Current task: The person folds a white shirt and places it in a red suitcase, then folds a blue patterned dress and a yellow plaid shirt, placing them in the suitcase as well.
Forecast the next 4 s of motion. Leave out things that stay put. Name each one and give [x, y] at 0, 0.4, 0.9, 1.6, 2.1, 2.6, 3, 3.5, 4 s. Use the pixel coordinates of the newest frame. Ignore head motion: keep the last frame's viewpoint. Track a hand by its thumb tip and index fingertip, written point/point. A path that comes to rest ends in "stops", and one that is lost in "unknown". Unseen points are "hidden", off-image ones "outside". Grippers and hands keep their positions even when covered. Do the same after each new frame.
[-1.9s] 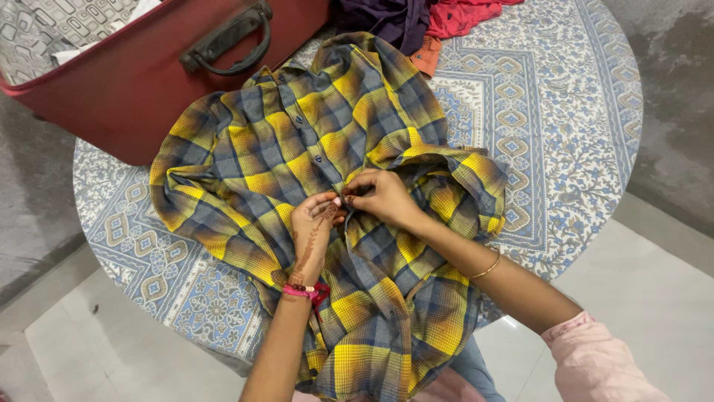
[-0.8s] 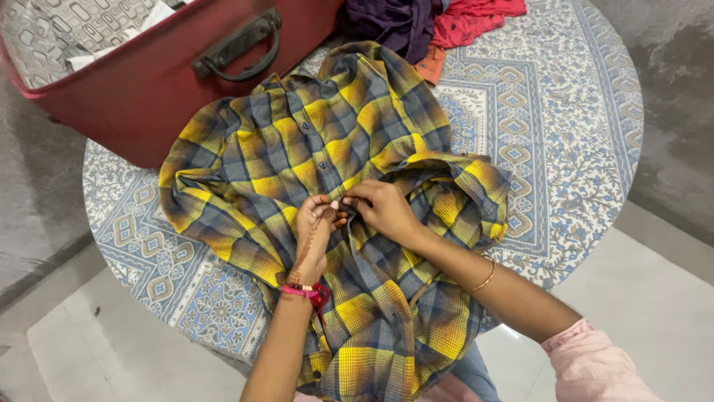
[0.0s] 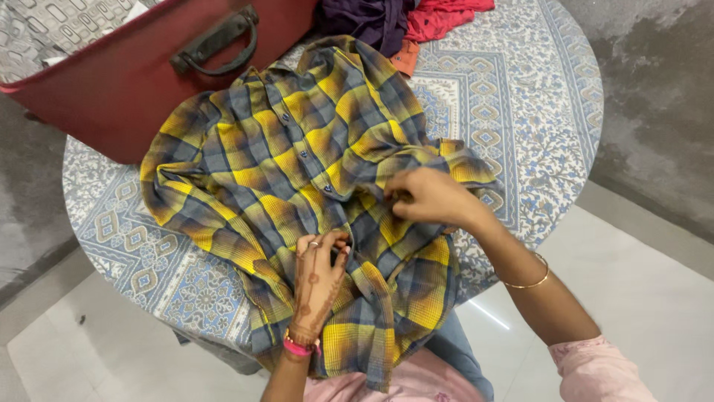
left hand: [347, 248]/[345, 237] [355, 250]/[349, 244] [362, 248]/[356, 239] [361, 247]/[354, 240] [361, 244]/[353, 238] [358, 244]/[353, 237] [358, 242]/[353, 235] [350, 240]/[349, 234] [348, 238]/[345, 233]
right hand: [396, 205]/[387, 188] [397, 247]/[399, 236] [372, 229]/[368, 223] [369, 233]/[366, 227] [370, 243]/[364, 233] [371, 237]/[366, 229] [369, 241]/[367, 231] [361, 249]/[362, 233] [360, 241]/[361, 228]

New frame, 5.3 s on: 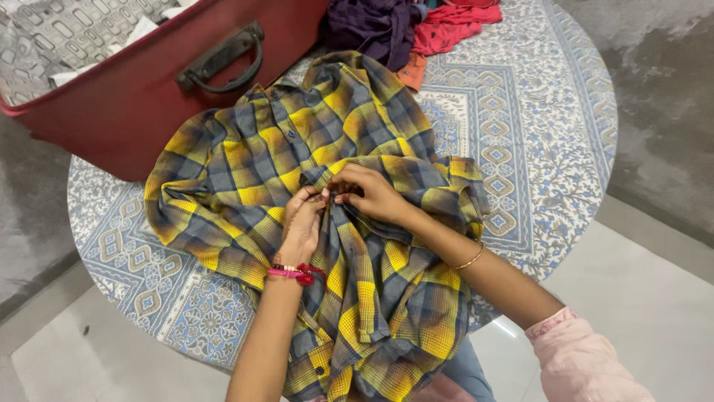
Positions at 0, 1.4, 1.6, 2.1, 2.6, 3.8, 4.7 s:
yellow and gray plaid shirt: [316, 179] [325, 208] stops
left hand: [323, 201]/[320, 191] [374, 265]/[354, 254] [380, 258]/[370, 247] [386, 251]/[378, 252] [371, 250]/[371, 247] [364, 246]/[365, 243] [359, 249]/[350, 239]
right hand: [340, 199]/[332, 185] [393, 226]/[390, 218] [388, 230]/[384, 228] [384, 232]/[382, 229] [379, 246]/[375, 235] [380, 242]/[374, 240] [374, 255]/[368, 239]

